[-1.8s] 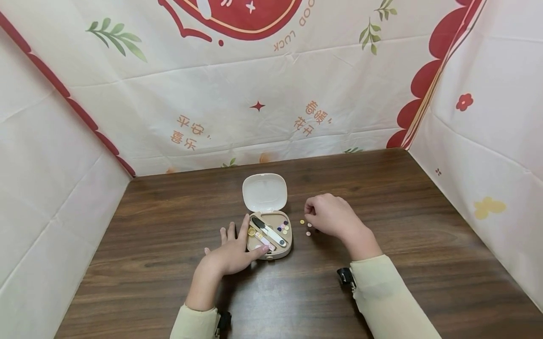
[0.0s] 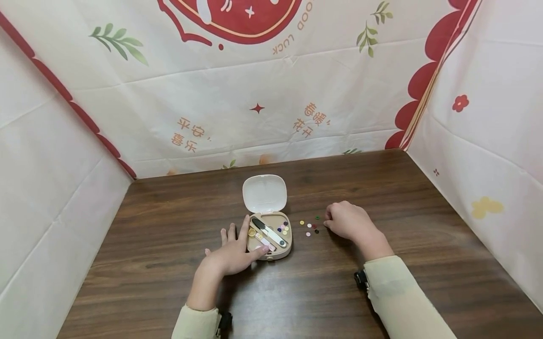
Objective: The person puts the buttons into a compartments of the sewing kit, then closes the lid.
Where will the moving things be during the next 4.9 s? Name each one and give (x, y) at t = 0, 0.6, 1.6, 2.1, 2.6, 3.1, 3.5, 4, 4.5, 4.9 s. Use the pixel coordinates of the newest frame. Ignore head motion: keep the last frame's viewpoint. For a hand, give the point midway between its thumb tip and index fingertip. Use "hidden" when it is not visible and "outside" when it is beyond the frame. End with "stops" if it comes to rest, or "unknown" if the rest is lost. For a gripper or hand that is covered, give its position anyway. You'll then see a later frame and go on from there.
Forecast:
right hand: (337, 224) (338, 225) (304, 219) (292, 219) (288, 221) (293, 219) (300, 221) (319, 233) stops

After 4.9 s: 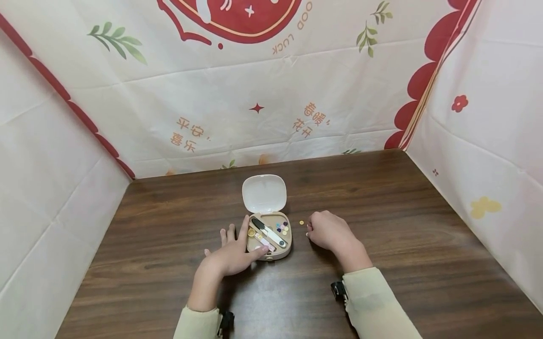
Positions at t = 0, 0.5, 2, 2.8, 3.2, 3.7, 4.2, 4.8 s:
pale pink button: (307, 234) hidden hidden hidden hidden hidden hidden (279, 224)
right hand: (323, 233) (323, 234) (317, 227) (297, 222) (293, 221) stops

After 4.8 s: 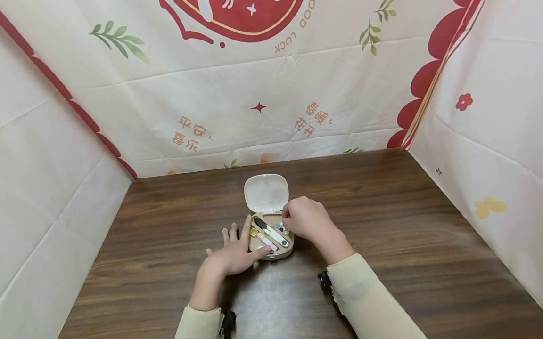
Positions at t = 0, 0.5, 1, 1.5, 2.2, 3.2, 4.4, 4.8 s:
black button: hidden hidden (319, 231) (320, 232) (319, 231) hidden hidden (282, 220)
right hand: (295, 222) (311, 216) (326, 224) (332, 230) (331, 231) (332, 231) (295, 219) (298, 217)

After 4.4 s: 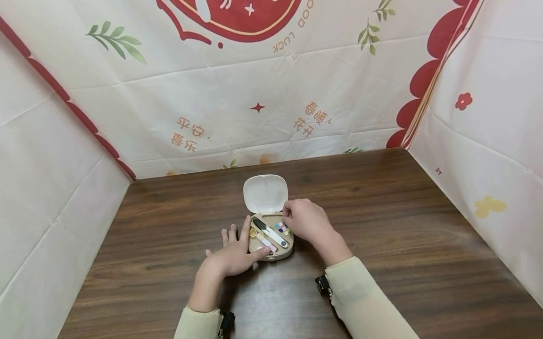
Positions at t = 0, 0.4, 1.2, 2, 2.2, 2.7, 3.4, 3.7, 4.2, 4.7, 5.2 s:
right hand: (294, 220) (297, 218) (309, 213) (320, 222) (320, 223) (321, 225) (322, 225) (322, 226) (316, 220) (296, 216) (282, 216)

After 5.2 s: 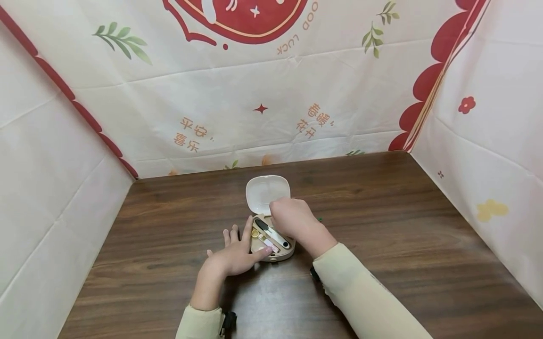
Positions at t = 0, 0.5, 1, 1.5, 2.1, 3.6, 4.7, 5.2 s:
right hand: (285, 217) (280, 219) (290, 211) (312, 216) (328, 227) (326, 229) (320, 231) (321, 231)

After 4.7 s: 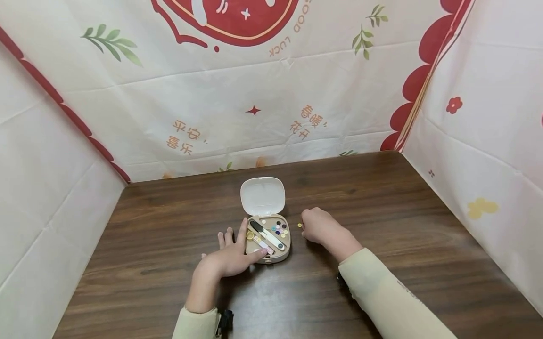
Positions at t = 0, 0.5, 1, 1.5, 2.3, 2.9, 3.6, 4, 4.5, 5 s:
right hand: (315, 231) (316, 231) (316, 232) (316, 229) (281, 221) (279, 223) (299, 215) (310, 215) (322, 220) (326, 220)

